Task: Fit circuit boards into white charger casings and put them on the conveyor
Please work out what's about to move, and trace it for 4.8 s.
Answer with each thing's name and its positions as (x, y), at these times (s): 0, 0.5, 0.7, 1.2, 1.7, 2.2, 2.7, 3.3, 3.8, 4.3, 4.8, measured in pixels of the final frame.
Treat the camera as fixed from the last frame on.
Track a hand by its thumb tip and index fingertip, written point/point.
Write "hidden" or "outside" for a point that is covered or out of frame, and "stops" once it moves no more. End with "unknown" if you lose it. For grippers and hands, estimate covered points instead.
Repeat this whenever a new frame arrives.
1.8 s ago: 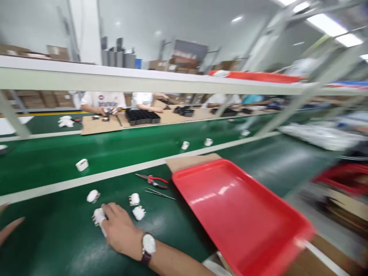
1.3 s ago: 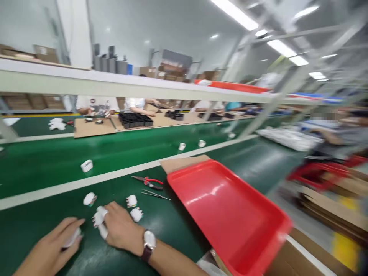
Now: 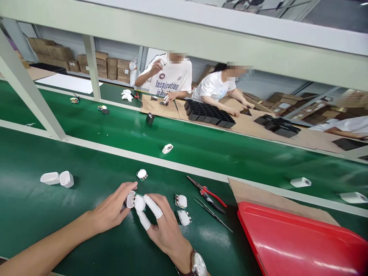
white charger casing: (131, 199) (131, 201) (130, 201) (131, 202) (130, 202) (129, 201) (130, 202) (132, 203) (131, 201) (135, 201) (132, 142)
circuit board with white pad: (140, 203) (139, 202) (138, 202) (135, 202) (135, 203) (136, 202) (134, 202) (135, 203) (132, 201) (135, 202) hidden
circuit board with white pad: (142, 175) (142, 175) (142, 175) (142, 175) (142, 175) (142, 175) (142, 175) (142, 175) (142, 175) (142, 175) (142, 186)
left hand: (127, 204)/(136, 184) (128, 205)/(137, 185) (129, 205)/(137, 184) (132, 207)/(139, 187) (130, 206)/(138, 189) (128, 204)/(136, 186) (128, 206)/(137, 189) (131, 208)/(138, 187) (129, 206)/(131, 193) (132, 206)/(131, 214) (134, 144)/(133, 143)
right hand: (146, 210)/(143, 196) (147, 212)/(141, 193) (146, 211)/(140, 193) (146, 211)/(141, 215) (144, 212)/(140, 200) (147, 214)/(141, 205) (144, 213)/(138, 206) (138, 214)/(133, 204) (140, 208)/(128, 203) (153, 194)/(152, 180) (147, 193)/(146, 190)

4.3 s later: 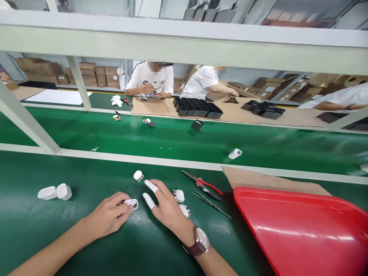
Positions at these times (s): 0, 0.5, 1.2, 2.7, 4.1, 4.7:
white charger casing: (131, 204) (125, 147) (243, 160) stops
white charger casing: (64, 192) (64, 192) (87, 190) (127, 203) (126, 209) (123, 209)
circuit board with white pad: (139, 176) (140, 189) (138, 192) (134, 206) (131, 210) (129, 210)
left hand: (129, 209)/(130, 217) (126, 148)/(126, 148) (89, 194)/(90, 196) (135, 207)/(131, 195) (134, 216)/(134, 205) (135, 214)/(132, 208)
right hand: (149, 194)/(145, 181) (144, 194)/(143, 191) (148, 197)/(139, 193) (141, 211)/(135, 200) (132, 218)/(125, 208) (131, 216)/(124, 207)

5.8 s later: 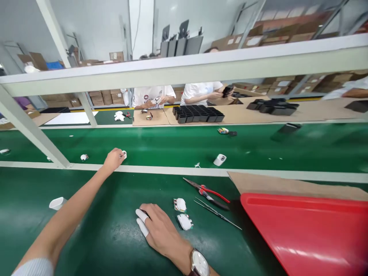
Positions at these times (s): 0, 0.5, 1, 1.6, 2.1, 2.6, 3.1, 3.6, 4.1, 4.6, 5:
white charger casing: (123, 155) (132, 158) stops
white charger casing: (57, 203) (57, 205) (124, 201) (123, 207) (120, 213) (123, 209) (123, 210) (124, 210) (124, 210) (126, 210) (125, 206)
circuit board with white pad: (185, 222) (184, 223) (146, 218) (140, 213) (132, 200) (129, 212) (130, 212) (130, 213) (130, 214) (131, 214) (131, 209)
left hand: (126, 155)/(125, 157) (62, 202)/(66, 195) (133, 208)/(135, 188) (129, 215)/(132, 199) (131, 228)/(130, 212) (129, 209)/(127, 205) (131, 209)/(127, 204) (128, 208)/(128, 205) (131, 211)/(129, 207) (127, 218)/(129, 212) (126, 213)/(128, 217)
right hand: (143, 220)/(137, 215) (194, 223)/(192, 218) (159, 225)/(150, 212) (145, 216)/(138, 207) (138, 203)/(132, 194) (135, 217)/(126, 206) (136, 218)/(127, 207) (136, 218)/(128, 210) (132, 221)/(128, 213) (135, 219)/(128, 208) (157, 178)/(156, 165)

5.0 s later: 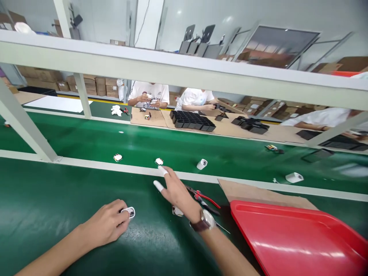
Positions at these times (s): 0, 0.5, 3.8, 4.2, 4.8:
white charger casing: (128, 212) (107, 150) hidden (178, 158) (178, 158)
white charger casing: hidden hidden hidden (63, 207) (70, 206)
white charger casing: hidden hidden hidden (68, 186) (79, 177)
bunch of white charger casings: hidden hidden hidden (46, 193) (62, 200)
circuit board with white pad: (159, 161) (134, 154) hidden (166, 199) (166, 199)
left hand: (127, 218)/(128, 223) (109, 152)/(109, 154) outside (55, 219)/(66, 204) (82, 179)/(84, 174)
right hand: (158, 181)/(158, 167) (133, 160)/(135, 157) unknown

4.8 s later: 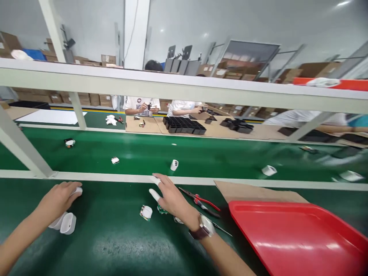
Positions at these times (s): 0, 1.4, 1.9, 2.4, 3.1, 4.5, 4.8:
white charger casing: (68, 223) hidden (104, 231) (116, 220) (122, 227) stops
white charger casing: (78, 191) hidden (82, 198) stops
circuit board with white pad: (115, 160) (141, 207) (129, 209) (133, 214) (129, 226) (132, 224) (131, 224)
right hand: (153, 189)/(149, 179) (129, 224)/(129, 218) (155, 217)/(150, 201) (138, 220)/(132, 210) (137, 232)/(130, 214) (146, 232)/(134, 223) (143, 231)/(135, 213)

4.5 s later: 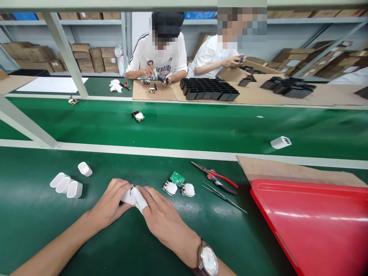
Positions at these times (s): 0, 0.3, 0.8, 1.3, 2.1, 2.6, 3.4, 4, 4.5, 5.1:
white charger casing: (128, 196) (127, 197) (126, 197) (127, 198) (127, 199) (126, 199) (130, 199) (129, 200) (131, 197) (107, 137)
left hand: (132, 201)/(134, 187) (135, 205)/(133, 188) (133, 202)/(133, 188) (132, 201)/(134, 189) (132, 204)/(133, 190) (130, 205)/(132, 192) (127, 207)/(132, 188) (128, 210)/(129, 191) (127, 204)/(133, 203) (111, 137)/(107, 138)
right hand: (148, 205)/(136, 196) (145, 204)/(136, 188) (145, 204)/(133, 191) (145, 207)/(133, 191) (144, 207)/(133, 190) (131, 209)/(123, 199) (138, 206)/(124, 204) (132, 205)/(125, 194) (141, 205)/(134, 191) (185, 180)/(178, 178)

